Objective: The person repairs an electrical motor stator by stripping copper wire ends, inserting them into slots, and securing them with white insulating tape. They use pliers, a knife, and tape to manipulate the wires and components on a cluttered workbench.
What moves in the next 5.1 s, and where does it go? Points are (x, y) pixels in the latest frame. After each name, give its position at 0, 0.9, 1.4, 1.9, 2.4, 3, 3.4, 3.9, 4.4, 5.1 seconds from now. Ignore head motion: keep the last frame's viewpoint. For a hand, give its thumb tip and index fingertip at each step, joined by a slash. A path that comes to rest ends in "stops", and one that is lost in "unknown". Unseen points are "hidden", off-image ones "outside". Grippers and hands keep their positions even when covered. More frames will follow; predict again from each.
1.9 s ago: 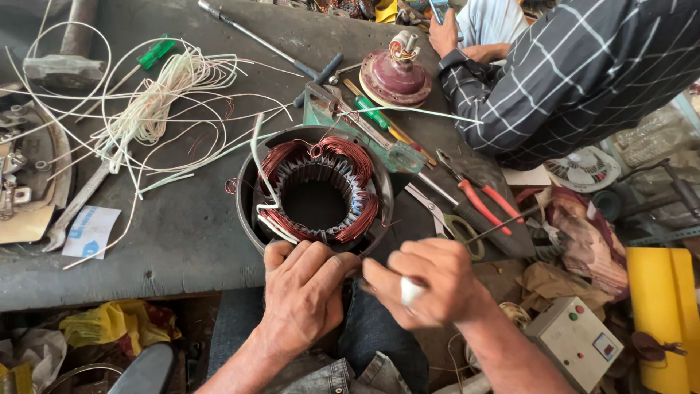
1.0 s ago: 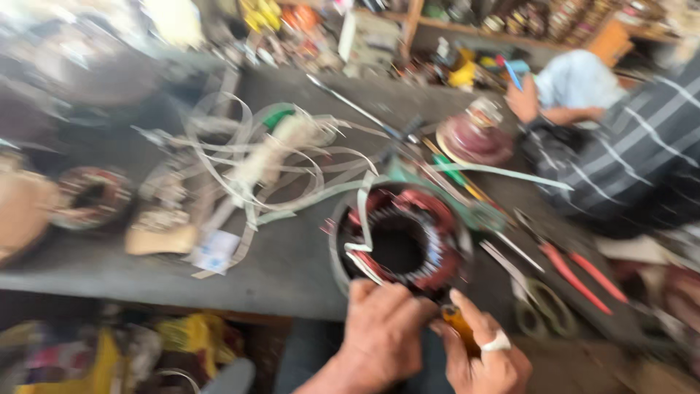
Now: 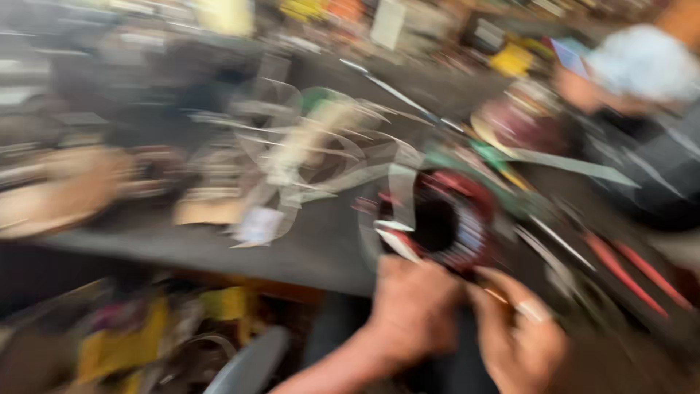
hacksaw blade knife with orange handle: (498, 298) (549, 355) (521, 361) (635, 329) (655, 334) (517, 334) (534, 362) (540, 372) (544, 379) (520, 355)
left hand: (447, 310)/(455, 304) (453, 297)/(460, 292) (454, 297)/(462, 290) (447, 302)/(465, 293) (447, 298)/(463, 294) (449, 300)/(459, 294) (450, 298)/(459, 292) (448, 296)/(459, 291) (430, 287)/(418, 260) (431, 282)/(408, 243)
right hand: (479, 289)/(488, 272) (510, 348)/(510, 317) (512, 361)/(516, 331) (515, 349)/(500, 341) (521, 344)/(514, 329) (508, 336)/(513, 313) (496, 337)/(514, 329) (479, 336)/(494, 320) (516, 357)/(529, 354) (488, 358)/(487, 317)

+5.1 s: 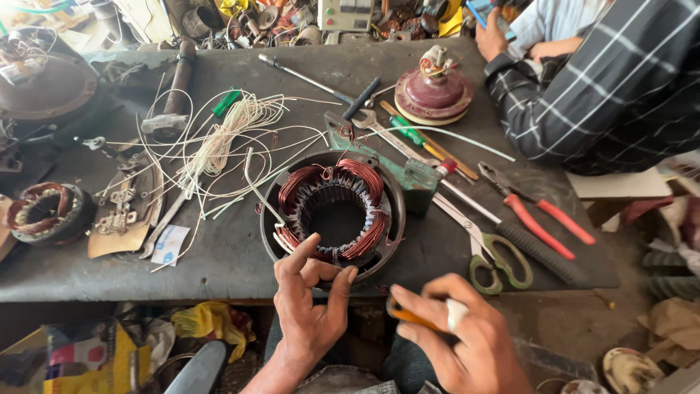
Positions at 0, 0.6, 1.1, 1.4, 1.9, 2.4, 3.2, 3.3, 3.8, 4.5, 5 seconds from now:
hacksaw blade knife with orange handle: (437, 326) (414, 279) (456, 250) (416, 237) (446, 255) (537, 250) (517, 229) (513, 230) (441, 359) (434, 308) (440, 335)
left hand: (348, 269)/(311, 237) (360, 262)/(320, 224) (377, 283)/(321, 251) (365, 257)/(351, 202) (398, 243)/(412, 236) (396, 250)/(411, 253) (399, 245)/(411, 243) (400, 249)/(410, 248) (402, 254)/(400, 243) (410, 247)/(403, 234) (408, 243)/(406, 234)
right hand: (411, 334)/(402, 295) (384, 282)/(386, 250) (450, 262)/(459, 241) (404, 243)/(417, 226) (421, 253)/(434, 243) (432, 267)/(446, 249) (419, 259)/(418, 248) (415, 267)/(417, 254) (444, 351)/(450, 323) (436, 302)/(448, 271) (463, 267)/(459, 249)

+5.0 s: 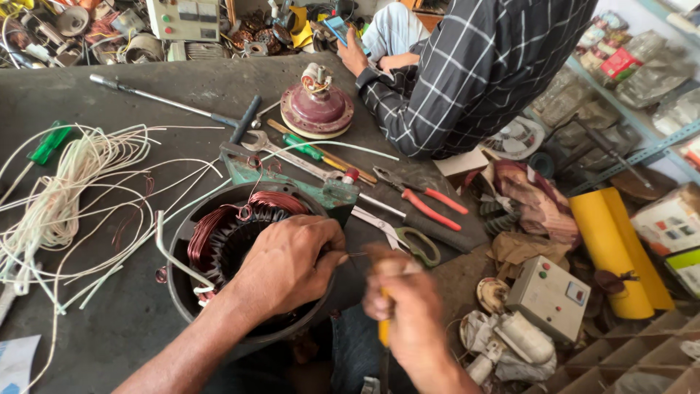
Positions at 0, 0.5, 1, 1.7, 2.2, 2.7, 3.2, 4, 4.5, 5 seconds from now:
hacksaw blade knife with orange handle: (385, 334) (366, 329) (369, 307) (363, 267) (371, 275) (426, 253) (440, 239) (490, 268) (362, 285) (354, 271)
left hand: (338, 260)/(334, 251) (337, 253)/(329, 244) (336, 254)/(331, 244) (338, 258)/(335, 246) (337, 263)/(334, 252) (330, 266)/(334, 255) stops
right hand: (388, 265)/(379, 250) (364, 270)/(350, 258) (359, 275)/(353, 248) (349, 280)/(349, 249) (355, 289)/(354, 254) (369, 284)/(364, 255) (367, 286)/(359, 266) (421, 292)/(409, 282) (343, 281)/(359, 266) (341, 276)/(353, 260)

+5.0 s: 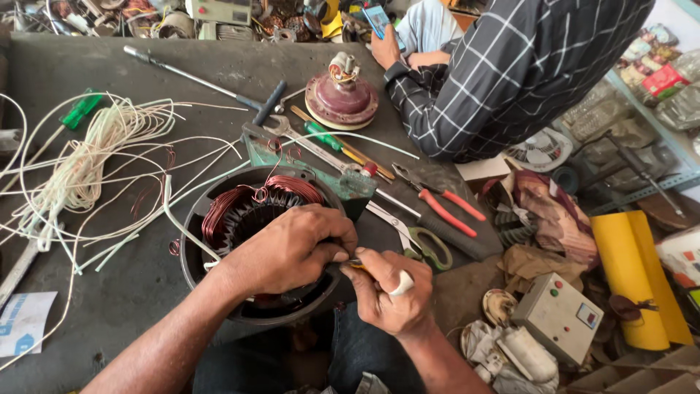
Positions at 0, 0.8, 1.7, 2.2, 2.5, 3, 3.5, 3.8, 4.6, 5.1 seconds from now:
hacksaw blade knife with orange handle: (363, 266) (415, 255) (395, 310) (387, 332) (369, 328) (364, 334) (376, 330) (414, 293) (439, 223) (436, 247)
left hand: (339, 259)/(347, 249) (341, 257)/(349, 249) (341, 256)/(349, 247) (352, 251)/(351, 241) (348, 250)/(350, 241) (348, 251)/(348, 242) (342, 252)/(345, 241) (343, 252)/(345, 243) (341, 257)/(350, 248) (340, 259)/(348, 249)
right hand: (350, 270)/(363, 255) (383, 280)/(383, 274) (372, 281)/(371, 284) (383, 300)/(378, 266) (380, 266)/(368, 249) (376, 276)/(368, 251) (373, 285)/(368, 253) (398, 300)/(408, 274) (377, 266)/(363, 263) (370, 266)/(379, 253)

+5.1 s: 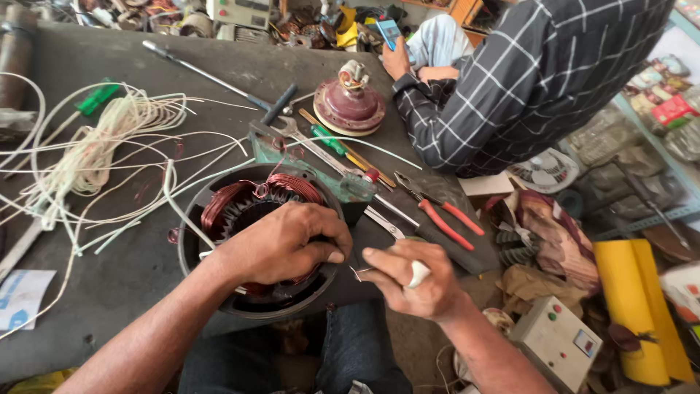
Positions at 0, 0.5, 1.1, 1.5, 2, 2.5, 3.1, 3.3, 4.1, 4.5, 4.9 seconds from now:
hacksaw blade knife with orange handle: (430, 255) (424, 281) (432, 272) (436, 323) (378, 334) (366, 331) (427, 250) (416, 236) (429, 243) (427, 246) (442, 198)
left hand: (334, 260)/(344, 251) (332, 262)/(339, 255) (331, 261)/(337, 253) (325, 249)/(328, 240) (299, 216)/(291, 205) (296, 214)/(290, 211) (324, 226)/(326, 220) (330, 227)/(335, 219) (342, 229)/(338, 224) (340, 229)/(340, 222) (340, 231)/(345, 222)
right hand: (364, 270)/(373, 257) (367, 287)/(380, 271) (343, 277)/(357, 255) (414, 314)/(427, 294) (355, 328)/(370, 317) (349, 328)/(352, 306) (358, 255)/(350, 208) (348, 242)/(340, 217) (394, 257)/(392, 225) (365, 252)/(359, 228) (373, 251)/(358, 224)

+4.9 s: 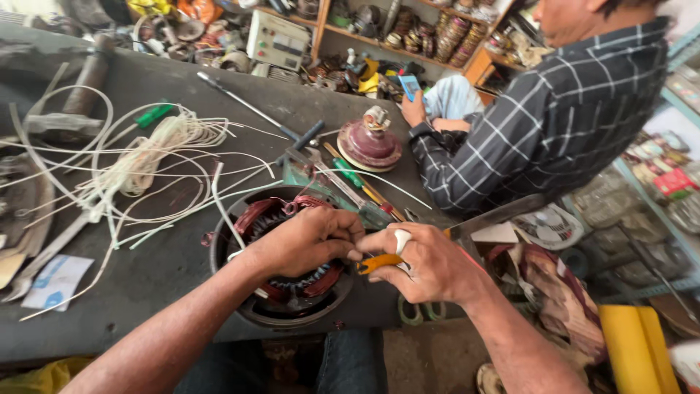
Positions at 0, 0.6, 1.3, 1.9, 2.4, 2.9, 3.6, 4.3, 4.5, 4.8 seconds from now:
hacksaw blade knife with orange handle: (448, 234) (449, 231) (395, 256) (406, 218) (402, 236) (417, 250) stops
long white insulating sleeve: (284, 181) (284, 181) (284, 181) (284, 181) (284, 181) (284, 181) (284, 181) (322, 173) (331, 153) (408, 138)
left hand: (353, 255)/(358, 247) (357, 262)/(362, 251) (223, 260)/(222, 242) (193, 242)/(183, 236) (273, 282)/(257, 273) (261, 313)/(252, 306) (54, 194)/(53, 179) (147, 218)/(140, 213) (142, 152)/(133, 151) (270, 137)/(266, 127)
right hand: (381, 278)/(370, 250) (387, 280)/(375, 254) (402, 263)/(400, 245) (368, 260)/(370, 253) (368, 261)/(359, 258) (344, 265)/(346, 244) (374, 272)/(385, 242) (372, 267)/(375, 250) (378, 273)/(380, 251) (411, 242)/(456, 219)

